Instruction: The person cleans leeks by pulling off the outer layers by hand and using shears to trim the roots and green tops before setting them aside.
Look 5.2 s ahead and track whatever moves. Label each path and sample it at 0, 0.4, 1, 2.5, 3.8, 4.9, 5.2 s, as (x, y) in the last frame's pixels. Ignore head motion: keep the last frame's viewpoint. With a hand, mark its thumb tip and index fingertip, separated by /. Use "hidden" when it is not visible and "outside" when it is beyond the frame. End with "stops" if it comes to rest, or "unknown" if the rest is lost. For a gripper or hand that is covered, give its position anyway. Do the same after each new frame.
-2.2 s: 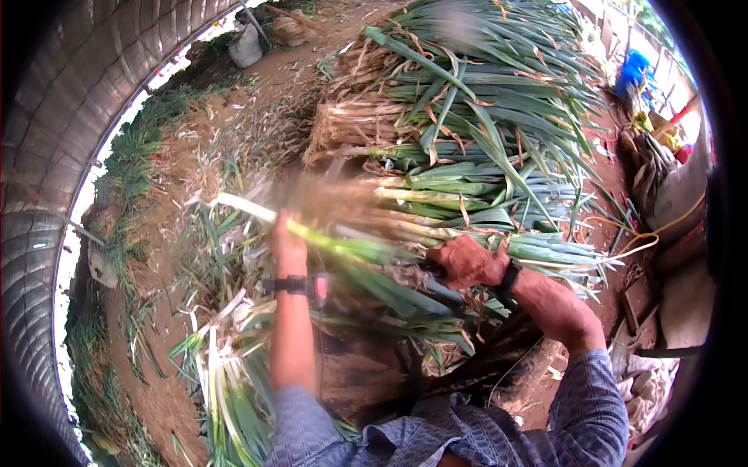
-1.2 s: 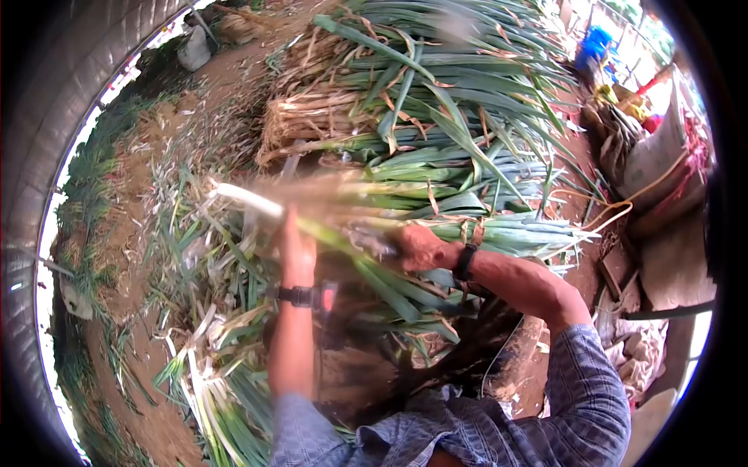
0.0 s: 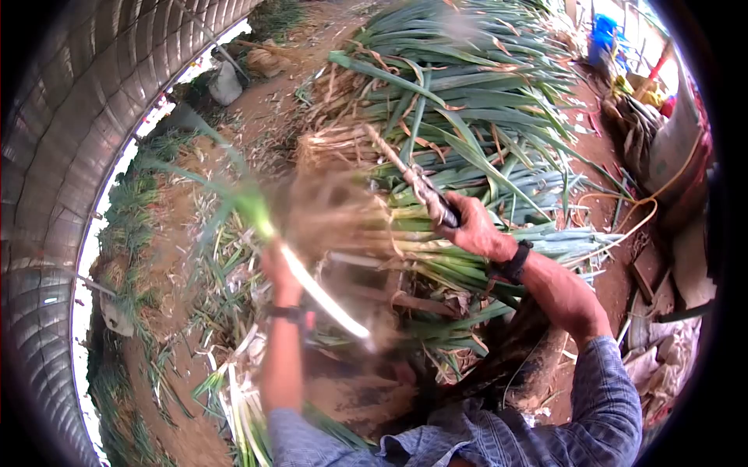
black-handled metal nozzle tool: (427, 193) (411, 193) (406, 189) (414, 190) (417, 202) (424, 224) (411, 225)
leek with yellowish dry-tipped leaf: (273, 239) (392, 235) (398, 235) (398, 237) (402, 233) (406, 226) (392, 228)
left hand: (270, 237)/(280, 245) (404, 246)/(395, 249) (417, 244)/(402, 236) (410, 250)/(400, 249) (386, 244)/(396, 253) (407, 263)/(408, 264) (383, 254)/(392, 250)
right hand: (437, 219)/(442, 214) (414, 227)/(419, 213) (403, 222)/(409, 207) (405, 225)/(408, 208) (409, 229)/(410, 220) (416, 239)/(418, 236) (411, 253)/(415, 253)

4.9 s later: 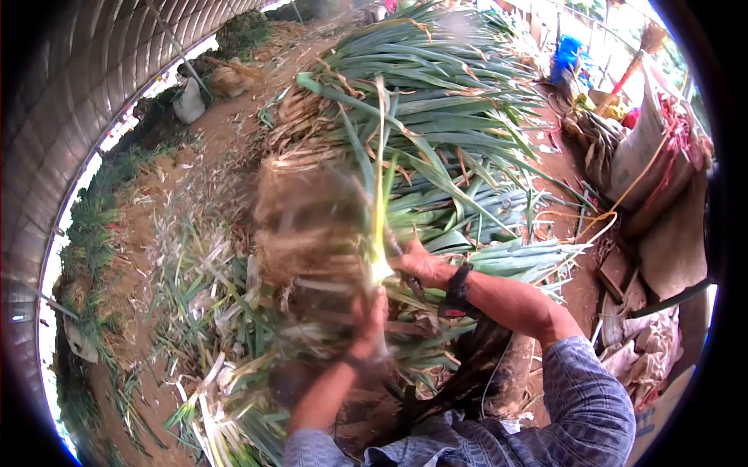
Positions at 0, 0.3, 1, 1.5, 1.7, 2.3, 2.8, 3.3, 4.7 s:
black-handled metal nozzle tool: (394, 248) (380, 249) (370, 258) (368, 268) (369, 286) (371, 270) (392, 282) (446, 276) (448, 298)
leek with yellowish dry-tipped leaf: (378, 251) (360, 255) (295, 255) (269, 271) (204, 264) (215, 291) stops
long white leek with stringy roots: hidden hidden hidden hidden hidden hidden hidden (392, 292) (359, 303)
left hand: (380, 287)/(380, 288) (354, 279)/(362, 275) (309, 275)/(322, 289) (271, 277)/(286, 291) (157, 250)/(180, 261) (381, 285)/(386, 283) (398, 292)/(398, 285) (381, 298)/(384, 297) (302, 295)/(309, 293)
right hand: (387, 263)/(388, 260) (382, 277)/(385, 276) (375, 292)/(382, 279) (376, 300)/(379, 285) (379, 314)/(379, 296) (382, 305)/(383, 283) (414, 314)/(402, 271) (473, 280)/(465, 269) (476, 298)/(462, 288)

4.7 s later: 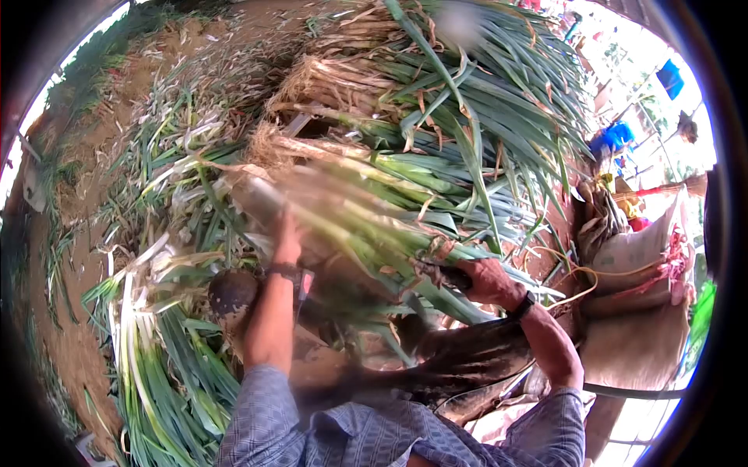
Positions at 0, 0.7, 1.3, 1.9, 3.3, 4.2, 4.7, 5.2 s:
black-handled metal nozzle tool: (439, 272) (389, 246) (425, 240) (460, 261) (457, 272) (451, 277) (439, 267) (408, 254)
long white leek with stringy roots: (339, 237) (332, 233) (354, 236) (371, 244) (370, 248) (371, 261) stops
left hand: (285, 203)/(291, 205) (292, 214)/(294, 209) (335, 218)/(339, 216) (356, 215)/(356, 215) (383, 272)/(393, 259) (366, 243)/(364, 251) (365, 240)/(364, 245) (359, 239)/(363, 247)
right hand: (465, 285)/(457, 269) (409, 256)/(405, 247) (444, 255)/(445, 243) (485, 276)/(485, 266) (484, 287)/(477, 273) (472, 287)/(469, 282) (456, 280)/(455, 272) (431, 267)/(422, 251)

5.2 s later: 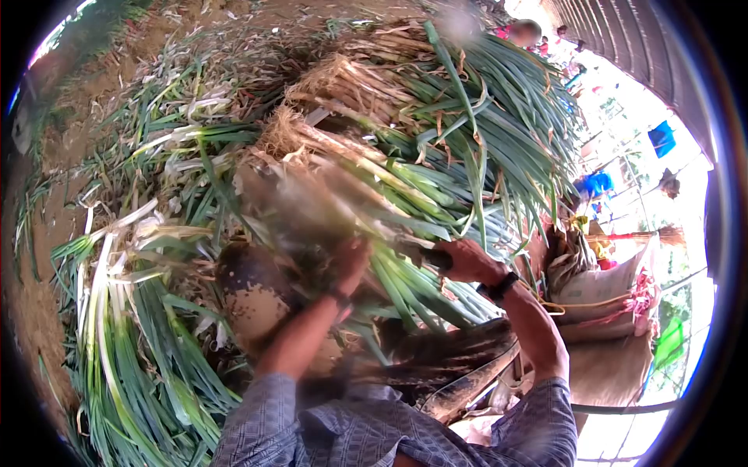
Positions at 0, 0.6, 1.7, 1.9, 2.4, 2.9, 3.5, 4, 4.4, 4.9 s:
black-handled metal nozzle tool: (421, 253) (426, 257) (417, 275) (414, 272) (366, 230) (356, 219) (398, 261) (373, 243) (337, 215) (420, 263)
long white leek with stringy roots: (376, 259) (380, 259) (356, 271) (358, 268) (360, 270) (353, 266) (354, 265) (346, 267) (343, 262) (348, 266)
left hand: (369, 236)/(370, 244) (370, 238)/(372, 244) (343, 246)/(342, 240) (338, 233)/(353, 235) (332, 238)/(353, 248) (325, 237)/(353, 241) (307, 217)/(315, 216) (294, 222)/(316, 228) (293, 222)/(318, 229) (324, 225)/(322, 227)
right hand: (441, 267)/(434, 252) (443, 269)/(440, 257) (435, 288)/(429, 275) (433, 280)/(426, 269) (387, 242)/(384, 235) (367, 235)/(363, 225) (413, 276)/(407, 263) (390, 256)/(384, 247) (350, 228)/(347, 218) (435, 283)/(430, 266)

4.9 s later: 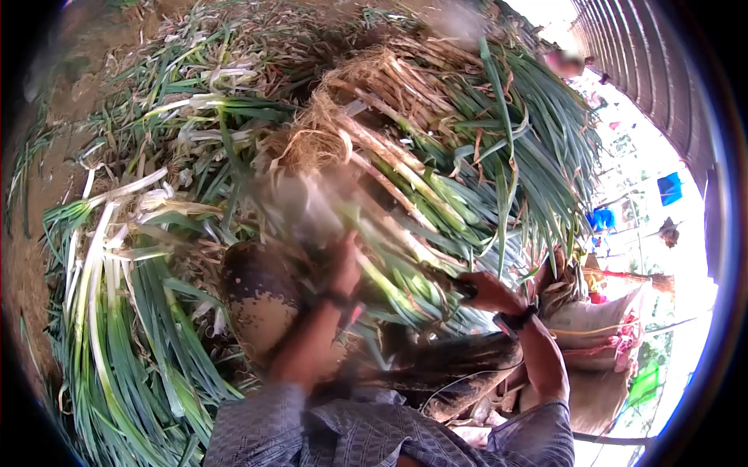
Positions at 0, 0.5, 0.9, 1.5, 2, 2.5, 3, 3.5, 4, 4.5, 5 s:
black-handled metal nozzle tool: (449, 281) (447, 282) (426, 257) (397, 222) (402, 237) (390, 213) (409, 180) (421, 272) (454, 293) (443, 298) (447, 279)
long white leek with stringy roots: (374, 273) (380, 276) (378, 278) (374, 270) (379, 270) (388, 279) (374, 294) (381, 292) (361, 255) (437, 196) (595, 252)
thick pale-stemmed leek: hidden hidden hidden hidden hidden (413, 258) (421, 178) (406, 201) stops
left hand: (355, 228)/(352, 229) (357, 228)/(358, 224) (353, 224)/(362, 225) (355, 222)/(364, 222) (362, 224)/(370, 222) (374, 232)/(370, 225) (387, 278)/(386, 275) (367, 246)/(363, 267) (306, 172)/(313, 194) (324, 13)/(350, 74) (542, 48)/(512, 116)
right hand: (461, 303)/(457, 286) (460, 296)/(456, 283) (443, 273)/(439, 261) (414, 242)/(404, 225) (418, 252)/(413, 240) (397, 236)/(395, 221) (416, 205)/(417, 187) (439, 286)/(433, 268) (466, 307)/(463, 296) (464, 312)/(459, 295) (467, 300)/(463, 277)

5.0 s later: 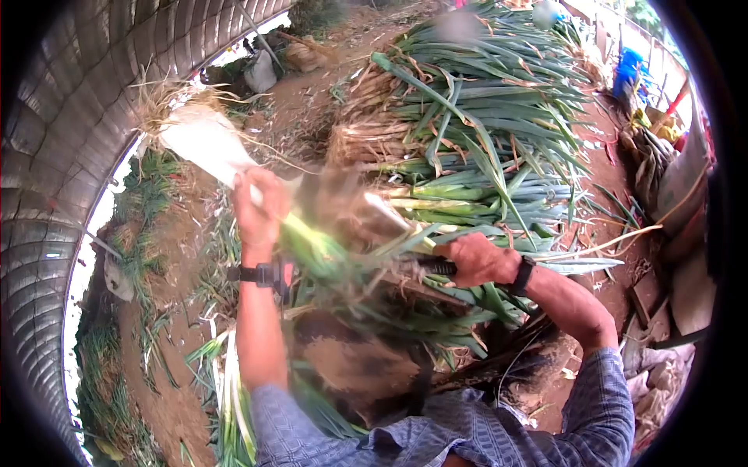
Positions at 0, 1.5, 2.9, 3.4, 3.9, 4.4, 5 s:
black-handled metal nozzle tool: (421, 267) (437, 238) (444, 237) (433, 245) (424, 264) (477, 258) (441, 255)
long white leek with stringy roots: (286, 224) (188, 190) (232, 358) stops
slender leek with loose skin: hidden (433, 254) (416, 247) (407, 262) (408, 288) (413, 295) (400, 289)
left hand: (231, 174)/(269, 190) (212, 170)/(207, 195) (395, 232)/(396, 233) (389, 247)/(395, 247) (387, 254)/(385, 263) (379, 266)/(385, 266) (355, 256)/(369, 253)
right hand: (453, 273)/(440, 257) (460, 251)/(447, 234) (463, 241)/(456, 233) (449, 253)/(444, 237) (440, 270)/(427, 256) (502, 259)/(496, 253) (460, 265)/(453, 252)

